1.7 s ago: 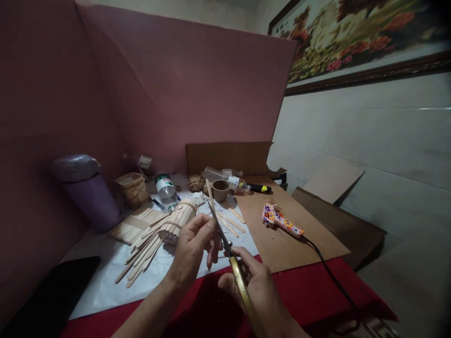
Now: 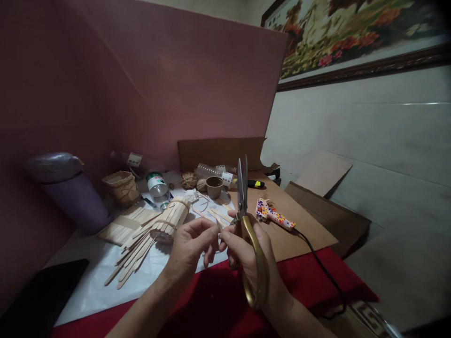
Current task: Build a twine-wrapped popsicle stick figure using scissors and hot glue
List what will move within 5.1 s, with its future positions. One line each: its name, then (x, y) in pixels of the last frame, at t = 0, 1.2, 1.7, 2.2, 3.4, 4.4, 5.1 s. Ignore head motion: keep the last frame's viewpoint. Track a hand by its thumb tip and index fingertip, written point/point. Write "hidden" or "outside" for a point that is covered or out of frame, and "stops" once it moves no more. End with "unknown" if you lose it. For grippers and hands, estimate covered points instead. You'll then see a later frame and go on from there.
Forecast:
gold-handled scissors: (245, 221) (241, 226) (247, 222) (245, 223) (257, 231) stops
small popsicle stick piece: (220, 228) (221, 228) (222, 228) (222, 234) hidden hidden (225, 178)
left hand: (220, 225)/(218, 237) (223, 229)/(223, 233) (222, 225)/(220, 237) (221, 226)/(218, 236) (217, 211)/(214, 217) (213, 182)/(217, 182) (224, 179)/(224, 183)
right hand: (222, 228)/(230, 215) (222, 230)/(225, 218) (222, 229)/(232, 216) (221, 234)/(229, 218) (240, 228)/(243, 224) (241, 231)/(235, 229) (240, 231)/(238, 227)

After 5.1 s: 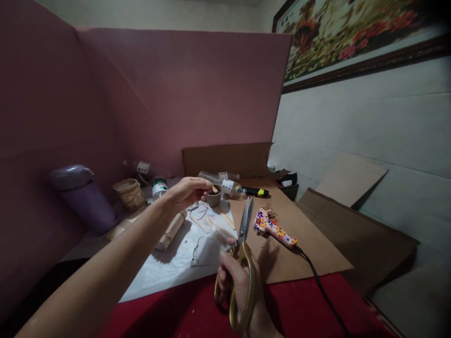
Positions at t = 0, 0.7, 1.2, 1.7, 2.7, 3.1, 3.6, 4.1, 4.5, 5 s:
gold-handled scissors: (241, 247) (239, 247) (240, 248) (237, 248) (225, 249) (207, 269) stops
small popsicle stick piece: (215, 189) (206, 247) (211, 256) (210, 259) (202, 237) (190, 234) stops
left hand: (214, 190)/(214, 194) (208, 237)/(202, 242) (212, 244)/(206, 256) (214, 246)/(208, 257) (202, 236)/(200, 245) (190, 231)/(187, 239) (189, 232)/(185, 241) (189, 230)/(186, 239) stops
right hand: (224, 246)/(228, 241) (217, 248)/(227, 240) (213, 255)/(227, 244) (212, 254)/(227, 243) (217, 251)/(215, 243) (206, 284)/(201, 277) (205, 284)/(199, 275) (203, 282)/(199, 274) (197, 284)/(200, 289) (195, 287)/(196, 265)

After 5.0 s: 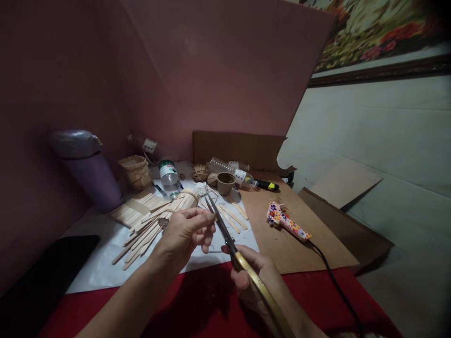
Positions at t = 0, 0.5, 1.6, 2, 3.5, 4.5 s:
gold-handled scissors: (235, 254) (235, 254) (232, 255) (234, 256) (230, 252) (251, 230)
small popsicle stick piece: (215, 217) (215, 216) (212, 216) (215, 219) (216, 222) (229, 234)
left hand: (218, 213)/(212, 221) (218, 213)/(212, 222) (217, 213)/(211, 220) (218, 217)/(212, 222) (220, 220)/(214, 225) (229, 232)/(229, 230)
right hand: (239, 275)/(219, 251) (233, 280)/(220, 254) (215, 274)/(220, 259) (219, 274)/(218, 258) (210, 267)/(217, 254) (227, 238)/(238, 219)

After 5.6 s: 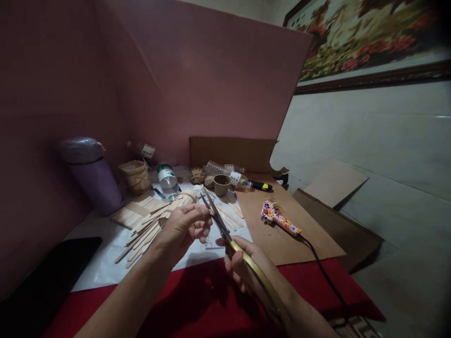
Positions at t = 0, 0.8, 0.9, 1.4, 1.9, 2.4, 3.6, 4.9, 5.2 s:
right hand: (233, 248)/(215, 245) (231, 251)/(215, 246) (230, 252)/(215, 246) (225, 255)/(214, 248) (224, 255)/(212, 245) (223, 256)/(215, 248) (216, 256)/(212, 246) (212, 259)/(211, 245) (209, 258)/(212, 244)

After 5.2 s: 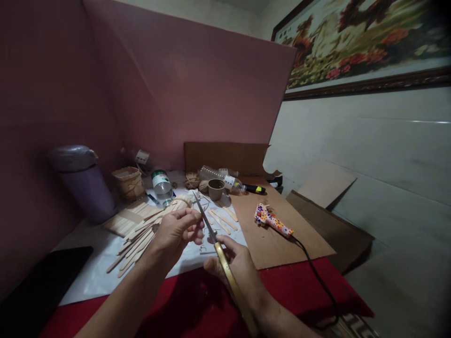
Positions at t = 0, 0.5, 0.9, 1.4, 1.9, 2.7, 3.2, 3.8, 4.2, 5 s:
gold-handled scissors: (218, 246) (219, 244) (227, 233) (238, 216) (238, 218) (227, 230) (221, 231) (220, 235) stops
small popsicle stick piece: (202, 215) (202, 216) (207, 219) (213, 224) (212, 225) (198, 211) (201, 214) (203, 221) (207, 218) (217, 208)
twine-wrapped popsicle stick cylinder: (175, 207) (175, 207) (175, 207) (175, 207) (175, 207) (175, 207) (175, 207) (175, 207) (174, 212) (207, 212)
left hand: (206, 213)/(200, 218) (207, 215)/(202, 221) (209, 216)/(205, 221) (210, 216)/(209, 227) (214, 219)/(209, 231) (198, 210)/(194, 207) (204, 215)/(199, 210) (200, 214)/(198, 213) (181, 207)/(170, 208) (214, 220)/(212, 211)
right hand: (202, 262)/(205, 249) (206, 258)/(207, 251) (216, 235)/(215, 231) (218, 223)/(225, 211) (219, 225)/(225, 212) (232, 233)/(233, 230) (223, 227)/(221, 227) (209, 221)/(206, 225) (208, 218)/(210, 222) (218, 208)/(220, 211)

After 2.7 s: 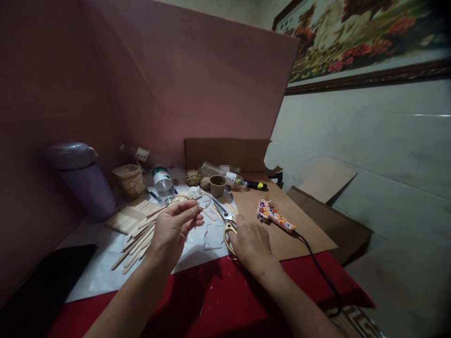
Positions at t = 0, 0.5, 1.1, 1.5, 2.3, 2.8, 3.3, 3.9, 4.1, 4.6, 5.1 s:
small popsicle stick piece: (201, 207) (205, 211) (206, 217) (210, 215) (220, 204) (220, 207) (219, 212) (221, 210) (220, 211) (221, 209) (213, 215)
twine-wrapped popsicle stick cylinder: (178, 202) (178, 202) (178, 202) (178, 209) (214, 208) (216, 211) (215, 213) (216, 218) stops
left hand: (202, 207)/(197, 204) (207, 212)/(202, 207) (204, 210)/(201, 210) (183, 204)/(172, 205) (217, 216)/(214, 208) (216, 215)/(215, 206) (218, 215)/(214, 204) (218, 216)/(215, 205) stops
right hand: (235, 229)/(236, 226) (226, 223)/(224, 224) (212, 217)/(210, 222) (211, 215)/(213, 218) (222, 205)/(223, 207) (226, 212)/(223, 211) (224, 214)/(222, 218) (221, 212)/(222, 216) (220, 212)/(222, 216) (221, 208)/(222, 214) (220, 217)/(212, 216)

